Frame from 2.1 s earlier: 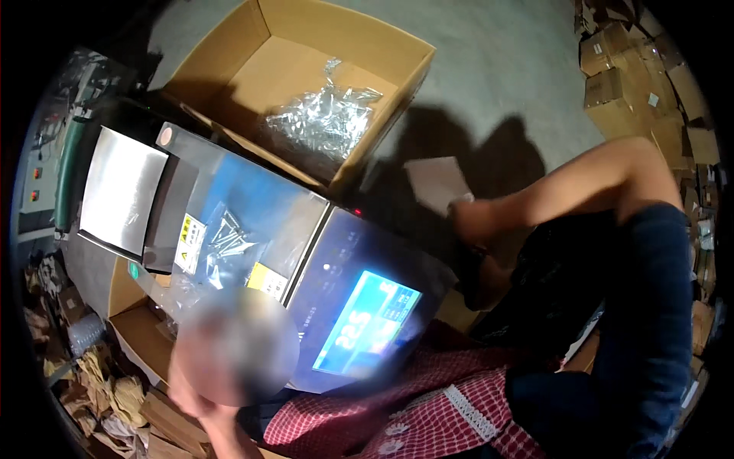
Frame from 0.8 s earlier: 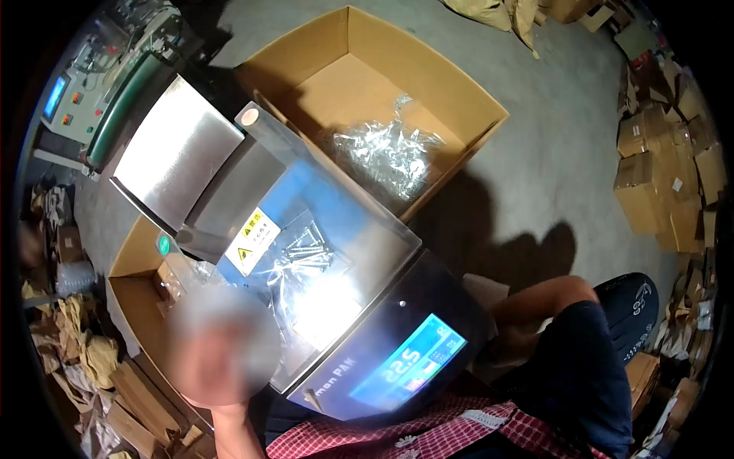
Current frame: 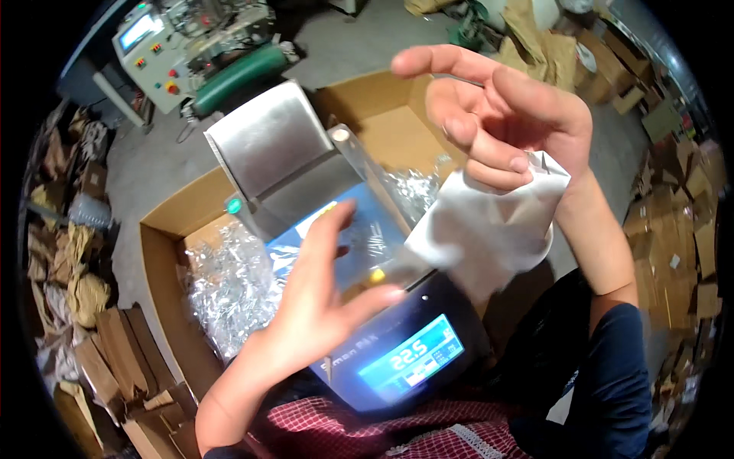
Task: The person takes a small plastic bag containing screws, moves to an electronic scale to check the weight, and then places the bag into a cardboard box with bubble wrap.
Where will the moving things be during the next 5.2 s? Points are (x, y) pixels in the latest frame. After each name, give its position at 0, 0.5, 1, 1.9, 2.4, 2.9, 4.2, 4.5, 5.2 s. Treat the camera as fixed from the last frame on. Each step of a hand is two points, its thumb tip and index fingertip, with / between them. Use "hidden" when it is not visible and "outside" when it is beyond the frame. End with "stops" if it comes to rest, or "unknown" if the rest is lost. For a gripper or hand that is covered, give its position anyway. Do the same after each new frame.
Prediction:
white sheet of round stickers: (487, 224) (279, 212) (320, 277) (298, 304) (301, 274) (351, 401) (243, 371) (231, 375) (204, 358)
small clear bag of screws: (367, 239) (367, 239) (367, 239) (367, 239) (367, 239) (367, 239) (367, 239) (350, 249) (368, 243)
small clear bag of screws: (284, 262) (284, 262) (284, 262) (284, 262) (284, 262) (284, 262) (284, 262) (284, 262) (296, 274)
left hand: (392, 287)/(349, 205) (268, 255)/(254, 222) (266, 288)/(258, 220) (268, 320)/(266, 279) (312, 335)/(305, 308) (299, 371)/(321, 310) (193, 325)/(201, 313) (177, 337)/(186, 322) (156, 333)/(165, 313)
right hand: (498, 67)/(398, 76) (346, 158)/(303, 122) (338, 233)/(327, 217) (374, 290)/(347, 289) (334, 309)/(254, 232) (339, 362)/(286, 335) (359, 222)/(366, 216) (364, 229)/(362, 222) (305, 263)/(298, 238)

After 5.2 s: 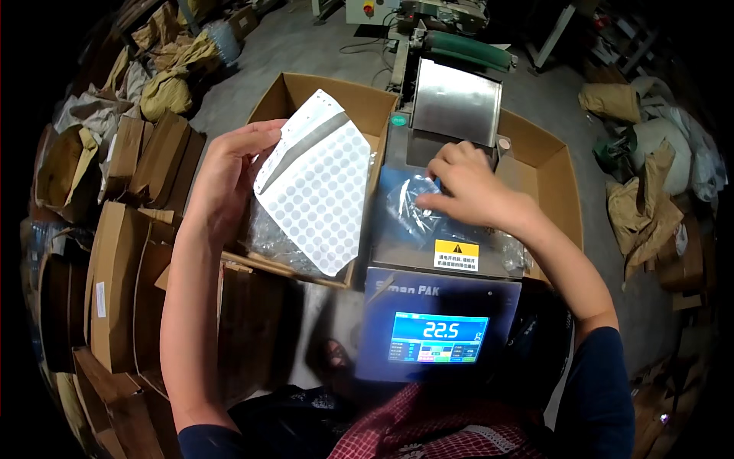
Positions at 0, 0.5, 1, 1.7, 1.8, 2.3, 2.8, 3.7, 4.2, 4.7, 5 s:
white sheet of round stickers: (314, 184) (349, 167) (439, 231) stops
small clear bag of screws: (478, 226) (487, 231) (451, 193) hidden hidden hidden hidden hidden hidden hidden hidden
small clear bag of screws: (411, 204) (482, 229) (457, 188) hidden hidden hidden hidden hidden hidden hidden hidden
small clear bag of screws: hidden hidden hidden hidden hidden (280, 176) (263, 184) (211, 249) (229, 220) (188, 321) hidden
left hand: (277, 134)/(293, 132) (302, 127)/(310, 118) (428, 176)/(418, 141) (196, 230)/(202, 223) (221, 222)/(227, 217) (240, 212)/(246, 209) (236, 215)/(243, 200) (213, 231)/(212, 216) (233, 213)/(239, 210) (184, 327)/(199, 310) (228, 209)/(236, 207)
right hand: (427, 201)/(436, 181) (486, 226)/(489, 202) (486, 179)/(492, 168) (330, 213)/(328, 207) (326, 222)/(326, 218) (291, 175)/(293, 168) (281, 177)/(279, 176) (291, 174)/(282, 166) (238, 179)/(246, 193) (287, 165)/(285, 167) (313, 170)/(307, 167)

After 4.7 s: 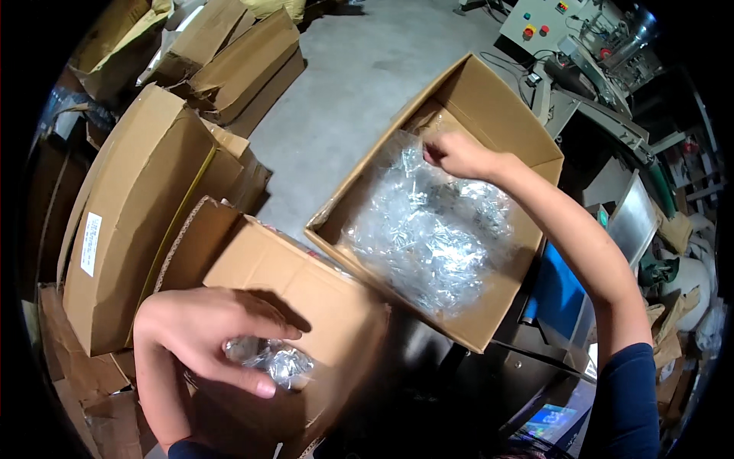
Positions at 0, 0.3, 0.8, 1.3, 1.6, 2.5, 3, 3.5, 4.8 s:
small clear bag of screws: hidden hidden hidden (432, 172) (419, 178) (283, 371) hidden hidden hidden
small clear bag of screws: hidden hidden hidden hidden hidden hidden (418, 194) (340, 219) (347, 232)
left hand: (279, 379)/(300, 342) (403, 203)/(405, 201) (387, 206)/(408, 178) (386, 194)/(404, 162) (404, 204)/(417, 174) (261, 383)/(346, 338) (390, 204)/(386, 171) (345, 163)/(353, 199) (363, 184)/(364, 193)
right hand: (448, 164)/(439, 163) (460, 181)/(453, 173) (455, 200)/(451, 185) (465, 167)/(465, 175) (447, 161)/(434, 162) (451, 235)/(441, 199) (446, 191)/(457, 208) (450, 233)/(450, 212) (444, 202)/(437, 198)

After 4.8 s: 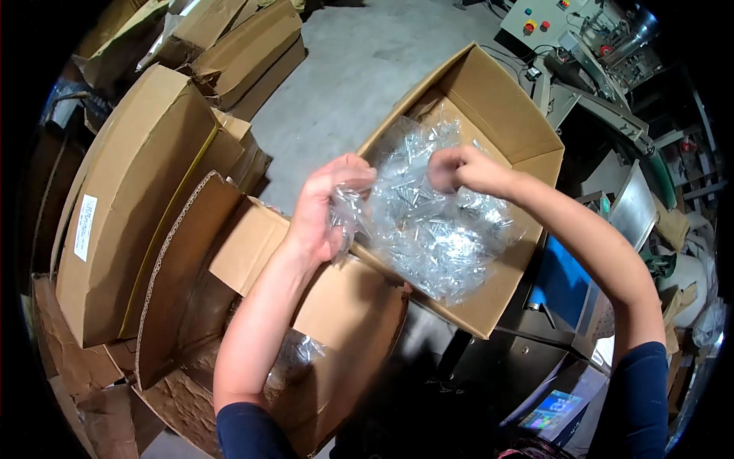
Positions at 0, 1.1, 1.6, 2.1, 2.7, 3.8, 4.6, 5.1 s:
small clear bag of screws: (347, 212) (382, 228) (386, 229) (238, 396) hidden hidden hidden hidden
small clear bag of screws: (422, 189) (445, 152) (432, 166) (261, 401) hidden hidden hidden hidden
small clear bag of screws: hidden hidden hidden hidden (441, 204) (427, 212) (416, 216) (406, 225)
left hand: (364, 163)/(365, 172) (399, 178)/(406, 172) (384, 160)/(391, 196) (244, 372)/(262, 359) (448, 210)/(441, 187) (425, 205)/(440, 191) (433, 164)/(435, 179) (450, 179)/(450, 186)
right hand: (442, 186)/(434, 182) (478, 143)/(463, 145) (476, 161)/(452, 149) (469, 228)/(461, 201) (453, 188)/(440, 191) (491, 225)/(494, 199) (491, 243)/(491, 229) (502, 190)/(478, 181)

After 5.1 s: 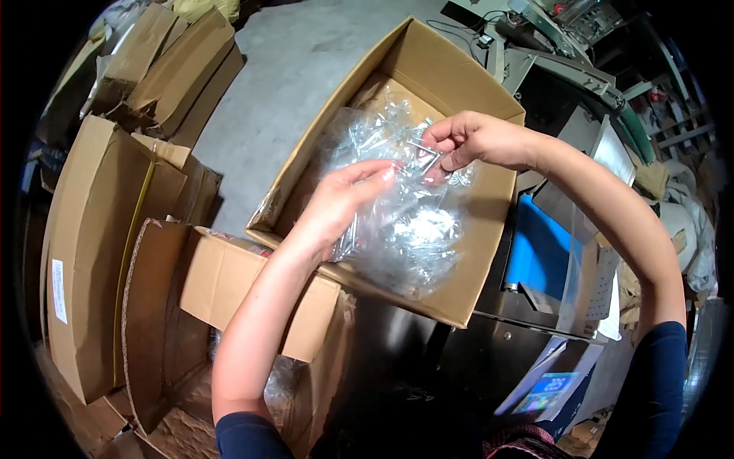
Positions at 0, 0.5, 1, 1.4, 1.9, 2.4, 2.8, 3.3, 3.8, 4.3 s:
small clear bag of screws: (353, 227) (234, 406) hidden hidden hidden hidden hidden hidden hidden hidden
small clear bag of screws: (415, 163) (240, 412) hidden hidden hidden hidden hidden hidden hidden hidden
small clear bag of screws: hidden hidden (360, 212) (345, 216) (322, 211) (321, 197) (324, 213) (236, 380) hidden hidden
small clear bag of screws: hidden hidden hidden hidden hidden hidden (383, 169) (259, 401) hidden hidden
small clear bag of screws: hidden hidden hidden hidden hidden hidden hidden hidden (387, 211) (338, 214)
left hand: (392, 169)/(396, 176) (272, 350)/(249, 372) (370, 228)/(364, 166) (364, 229)/(357, 195) (330, 199)/(322, 172) (335, 171)/(336, 143) (339, 188)/(340, 147) (236, 369)/(275, 352) (364, 213)/(357, 181) (342, 215)/(356, 188)
right hand: (456, 170)/(428, 164) (418, 209)/(413, 197) (370, 194)/(374, 193) (407, 226)/(412, 214) (401, 202)/(385, 193) (395, 214)/(382, 195) (401, 140)/(391, 151) (429, 251)/(429, 232) (390, 174)/(384, 189) (433, 218)/(426, 220)

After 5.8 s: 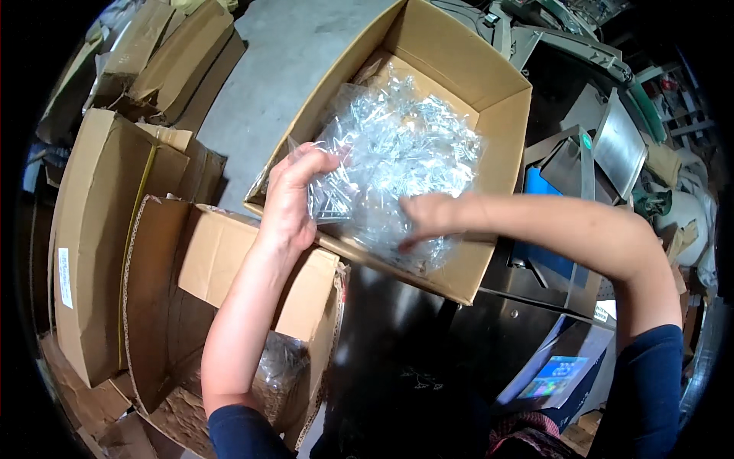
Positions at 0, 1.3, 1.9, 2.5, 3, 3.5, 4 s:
small clear bag of screws: (329, 193) (258, 306) hidden hidden hidden hidden hidden
small clear bag of screws: hidden hidden (390, 204) (330, 211) (302, 248) (286, 242) (259, 368)
left hand: (333, 159)/(333, 155) (243, 305)/(272, 261) (247, 235)/(262, 240) (295, 222)/(302, 178) (264, 260)/(260, 234) (255, 279)/(261, 238) (220, 368)/(241, 345)
right hand: (405, 231)/(411, 219) (308, 200)/(313, 214) (404, 187)/(406, 187) (380, 192)/(368, 195) (356, 248)/(323, 231) (365, 298)/(287, 295) (369, 233)/(325, 209)

